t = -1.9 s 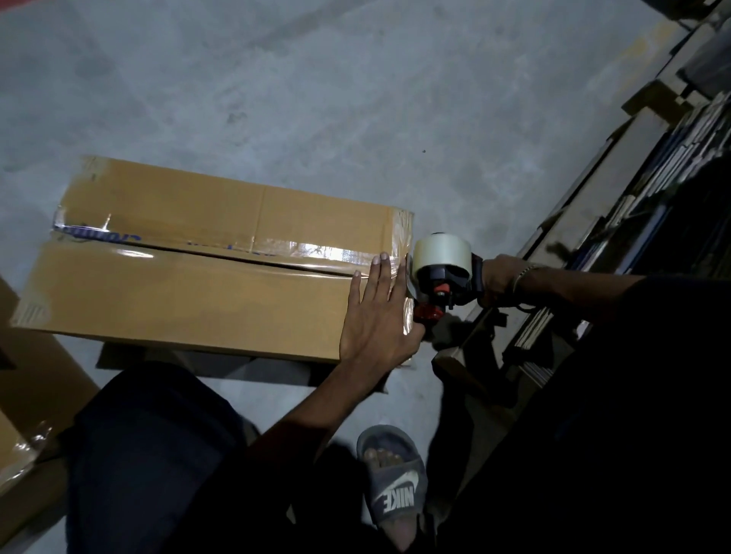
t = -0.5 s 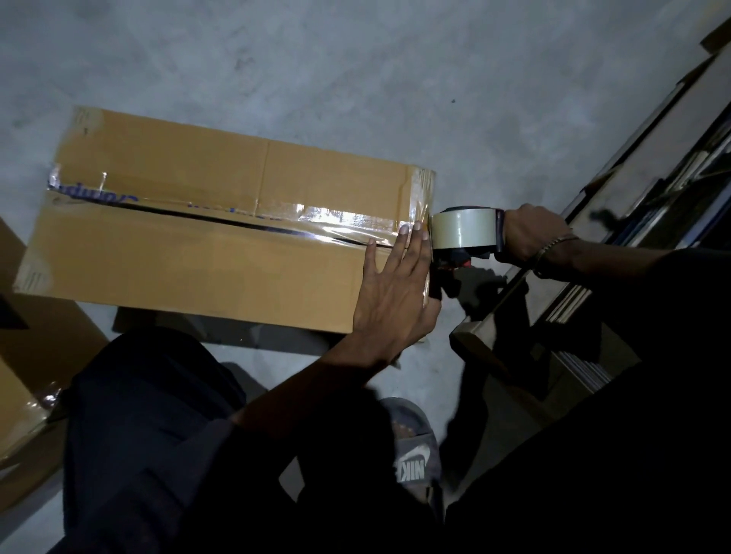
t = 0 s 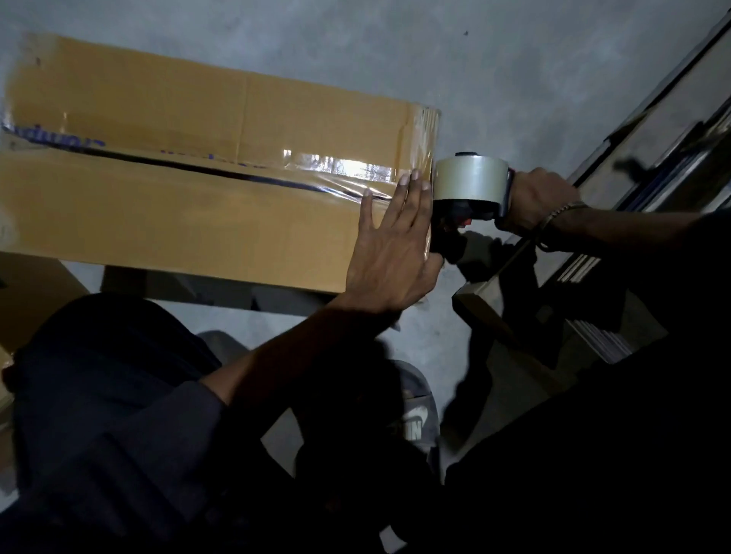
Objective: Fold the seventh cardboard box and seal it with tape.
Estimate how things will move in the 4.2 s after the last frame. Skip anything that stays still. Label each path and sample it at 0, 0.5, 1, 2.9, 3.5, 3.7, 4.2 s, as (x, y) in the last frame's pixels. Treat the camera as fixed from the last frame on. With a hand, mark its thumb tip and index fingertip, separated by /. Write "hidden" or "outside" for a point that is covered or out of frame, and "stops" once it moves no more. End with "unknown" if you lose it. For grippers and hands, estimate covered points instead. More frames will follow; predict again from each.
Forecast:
brown cardboard box with blue-lettered tape: (217, 174) (218, 172) (213, 170) (213, 176) (213, 176) (214, 179) (227, 186)
red and black tape dispenser gun: (472, 192) (469, 192) (471, 183) (489, 106) (477, 160) (470, 170) (468, 187)
left hand: (434, 248)/(418, 183) (434, 247)/(420, 184) (432, 247)/(420, 187) (457, 263)/(420, 228) (436, 269)/(457, 233) (432, 268)/(447, 222) (346, 244)/(347, 188)
right hand: (501, 222)/(507, 197) (484, 218)/(503, 192) (511, 184)/(522, 174) (517, 146)/(529, 153) (457, 200)/(483, 204) (445, 214)/(479, 211) (459, 223)/(461, 219)

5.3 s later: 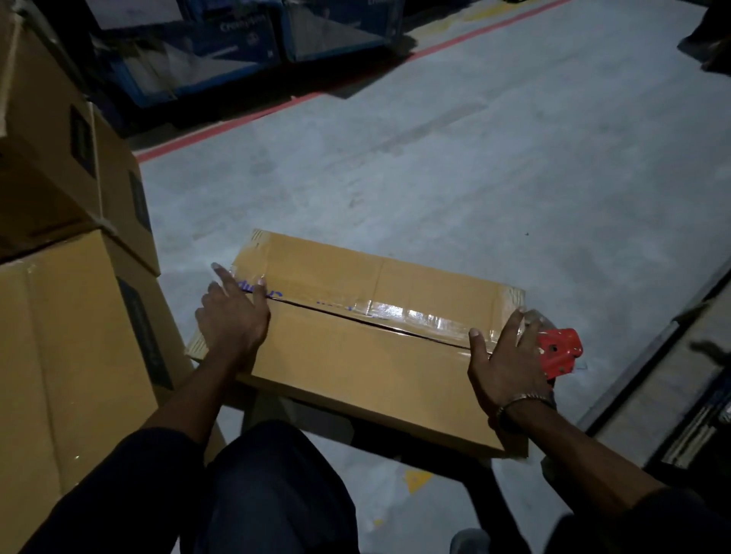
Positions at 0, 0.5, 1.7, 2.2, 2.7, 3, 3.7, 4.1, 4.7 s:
brown cardboard box with blue-lettered tape: (365, 337) (334, 310) (374, 311) (382, 318) stops
red and black tape dispenser gun: (554, 352) (554, 352) (554, 352) (550, 352) (547, 351) (530, 313) (365, 414) (361, 425) (306, 367)
left hand: (259, 280)/(219, 271) (185, 311)/(184, 299) (340, 368)/(314, 332) unknown
right hand: (477, 331)/(520, 312) (442, 263)/(470, 243) (502, 290)/(509, 272) unknown

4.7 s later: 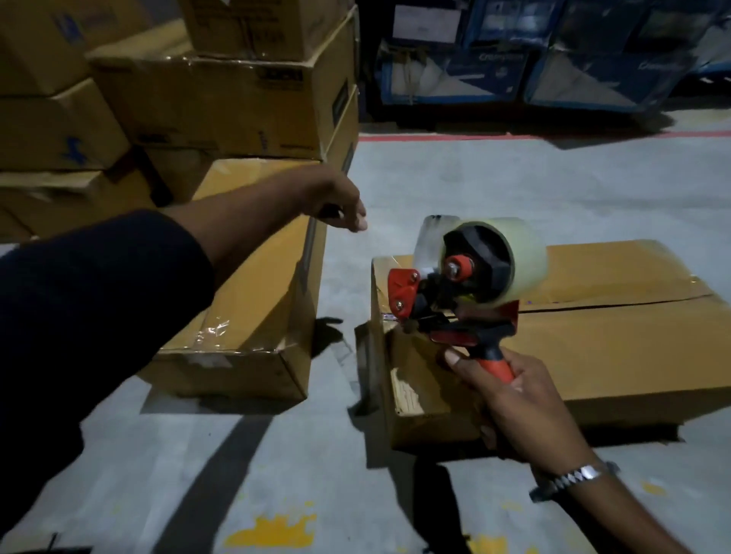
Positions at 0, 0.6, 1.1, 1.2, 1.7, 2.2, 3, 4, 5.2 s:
brown cardboard box with blue-lettered tape: (554, 331) (554, 331) (554, 331) (554, 331) (554, 331) (554, 331) (554, 331) (522, 341) (519, 340)
red and black tape dispenser gun: (468, 286) (430, 312) (434, 308) (434, 309) (418, 310) (405, 330) (422, 477) (433, 517) (404, 493)
left hand: (363, 223)/(365, 218) (372, 249)/(373, 221) (376, 256)/(372, 251) (379, 255)/(374, 254) (381, 256)/(374, 268) (382, 255)/(372, 269) (383, 259)/(367, 270) (426, 357)/(425, 313) (417, 352)/(428, 317)
right hand: (446, 359)/(468, 389) (412, 374)/(419, 396) (411, 375)/(426, 396) (410, 374)/(424, 396) (402, 372)/(414, 393) (392, 407)/(411, 432) outside outside outside

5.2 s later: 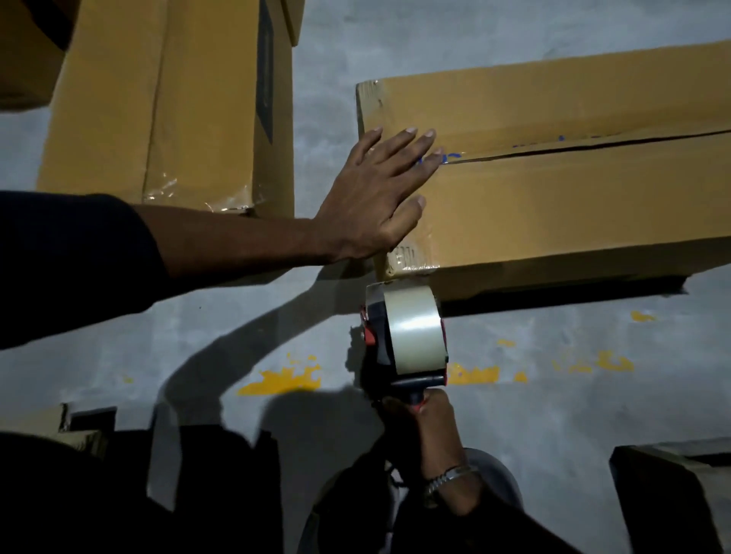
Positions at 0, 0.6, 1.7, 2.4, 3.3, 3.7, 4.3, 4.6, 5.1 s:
brown cardboard box with blue-lettered tape: (548, 171) (562, 175) (574, 156) (568, 167) (568, 170) (563, 170) (558, 171) (571, 172) (578, 161)
red and black tape dispenser gun: (404, 340) (422, 351) (443, 342) (437, 337) (403, 339) (430, 333) (459, 355) (554, 345) (598, 324)
left hand: (419, 195)/(433, 152) (423, 271)/(446, 181) (423, 260)/(442, 190) (430, 262)/(439, 200) (429, 264)/(443, 197) (432, 263)/(443, 200) (430, 263)/(439, 204) (429, 272)/(444, 201) (430, 282)/(439, 201)
right hand: (387, 400)/(394, 413) (433, 397)/(459, 418) (484, 404)/(495, 412) (473, 380)/(505, 376) (439, 416)/(441, 423) (470, 384)/(489, 392) (485, 403)/(509, 422) (572, 410)/(604, 432) (573, 380)/(597, 397)

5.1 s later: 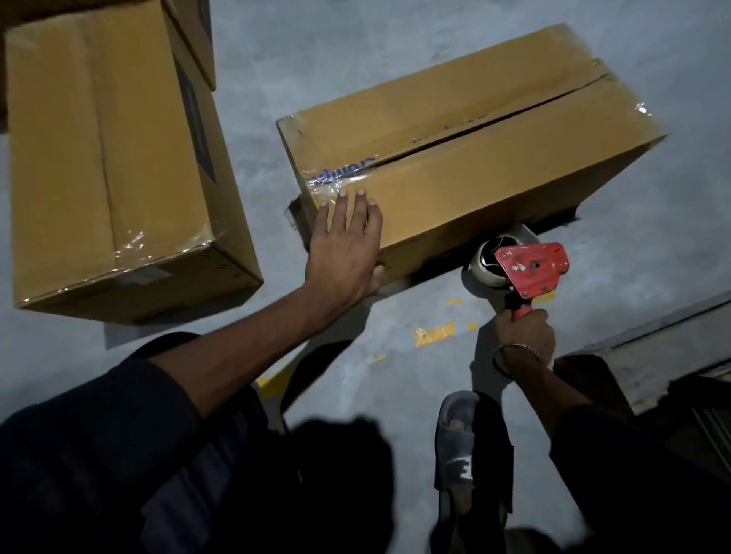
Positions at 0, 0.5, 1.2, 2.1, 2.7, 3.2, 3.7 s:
brown cardboard box with blue-lettered tape: (463, 148) (461, 152) (457, 152) (466, 150) outside outside outside
left hand: (376, 269)/(365, 203) (380, 273)/(367, 205) (370, 274)/(342, 196) (338, 125)/(303, 111) (192, 57)/(135, 40) outside outside
right hand: (508, 316)/(530, 325) (411, 274)/(447, 250) (370, 253)/(370, 212) (403, 180)/(490, 226) (331, 0)/(464, 17) outside outside

